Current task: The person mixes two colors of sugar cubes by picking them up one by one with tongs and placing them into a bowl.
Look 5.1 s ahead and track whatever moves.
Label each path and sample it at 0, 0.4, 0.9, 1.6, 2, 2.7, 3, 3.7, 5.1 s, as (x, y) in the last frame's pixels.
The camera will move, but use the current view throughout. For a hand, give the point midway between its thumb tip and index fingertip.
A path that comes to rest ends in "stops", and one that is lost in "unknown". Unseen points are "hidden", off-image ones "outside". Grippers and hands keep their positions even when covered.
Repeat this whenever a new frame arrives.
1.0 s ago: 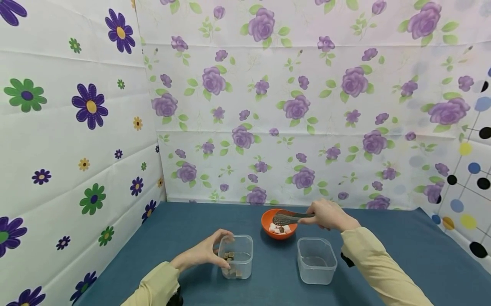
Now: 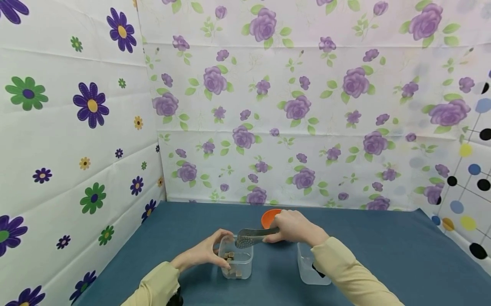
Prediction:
gray metal tongs: (255, 235) (249, 241) (246, 244) (242, 245) (241, 246) (245, 244) (247, 242) (250, 239) (287, 219)
brown sugar cube: hidden hidden hidden hidden (228, 258) (231, 255) (231, 252) (233, 247) (270, 221)
right hand: (267, 237) (260, 242) (256, 241) (251, 242) (250, 242) (256, 241) (259, 242) (265, 240) (297, 224)

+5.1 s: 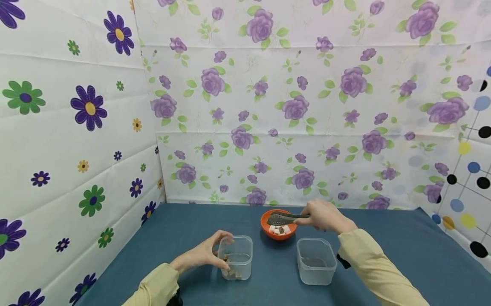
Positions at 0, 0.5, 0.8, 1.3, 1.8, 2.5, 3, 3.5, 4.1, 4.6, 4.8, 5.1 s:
gray metal tongs: (286, 219) (292, 219) (291, 219) (282, 220) (265, 227) (246, 243) (241, 247) (242, 247) (240, 249) (244, 245) (248, 245) (252, 237)
brown sugar cube: hidden hidden hidden hidden hidden hidden hidden hidden (226, 259) (228, 257) (231, 254) (234, 243)
right hand: (296, 224) (301, 223) (299, 223) (293, 223) (278, 230) (260, 243) (251, 245) (252, 244) (250, 247) (258, 246) (261, 245) (267, 238)

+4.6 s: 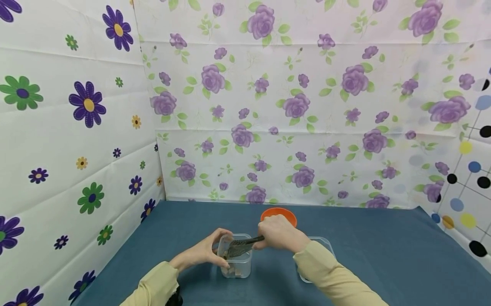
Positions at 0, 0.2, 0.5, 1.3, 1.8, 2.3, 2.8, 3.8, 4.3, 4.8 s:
gray metal tongs: (244, 244) (248, 243) (252, 235) (286, 217) (289, 217) (290, 218) (288, 219) (252, 236) (241, 244) (239, 246)
brown sugar cube: (228, 255) (231, 253) (234, 241) (269, 221) (274, 222) (275, 227) hidden hidden hidden hidden
right hand: (258, 244) (261, 244) (267, 237) (294, 223) (300, 221) (299, 222) (297, 223) (265, 238) (253, 243) (249, 243)

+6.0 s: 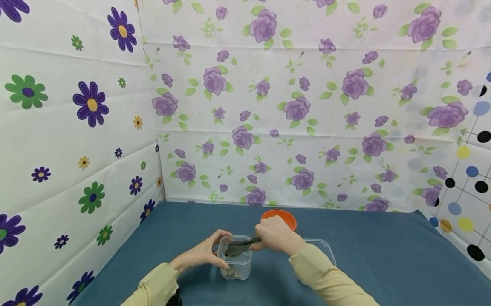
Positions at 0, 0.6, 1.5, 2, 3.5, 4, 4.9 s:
gray metal tongs: (242, 245) (258, 236) (292, 221) (294, 220) (250, 238) (243, 247) (242, 249)
brown sugar cube: (227, 253) (238, 241) (275, 224) (277, 228) hidden hidden hidden
right hand: (255, 244) (272, 238) (304, 224) (305, 223) (264, 237) (254, 246) (250, 247)

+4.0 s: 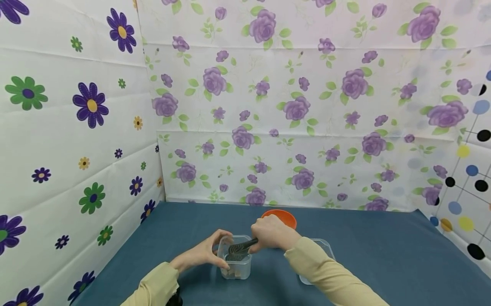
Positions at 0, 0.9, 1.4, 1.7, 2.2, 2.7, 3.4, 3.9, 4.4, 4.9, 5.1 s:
gray metal tongs: (243, 247) (242, 249) (242, 250) (245, 247) (251, 241) (268, 226) (288, 220) (289, 219) (289, 219) (279, 220) (270, 222)
brown sugar cube: hidden hidden (228, 258) (231, 257) (234, 250) (252, 234) (273, 230) (274, 229) (273, 230) hidden hidden
right hand: (254, 246) (250, 247) (251, 247) (257, 245) (263, 240) (281, 228) (298, 221) (299, 218) (299, 217) (289, 219) (282, 224)

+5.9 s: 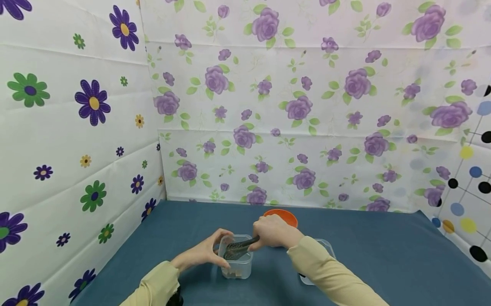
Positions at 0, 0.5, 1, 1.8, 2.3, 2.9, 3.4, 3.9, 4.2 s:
gray metal tongs: (241, 247) (239, 249) (239, 249) (243, 247) (254, 235) (279, 220) (297, 215) (303, 214) (302, 215)
brown sugar cube: hidden hidden (227, 257) (229, 257) (237, 245) (262, 225) (281, 219) (289, 218) (285, 227)
right hand: (252, 245) (248, 247) (248, 247) (254, 245) (268, 234) (291, 224) (308, 217) stops

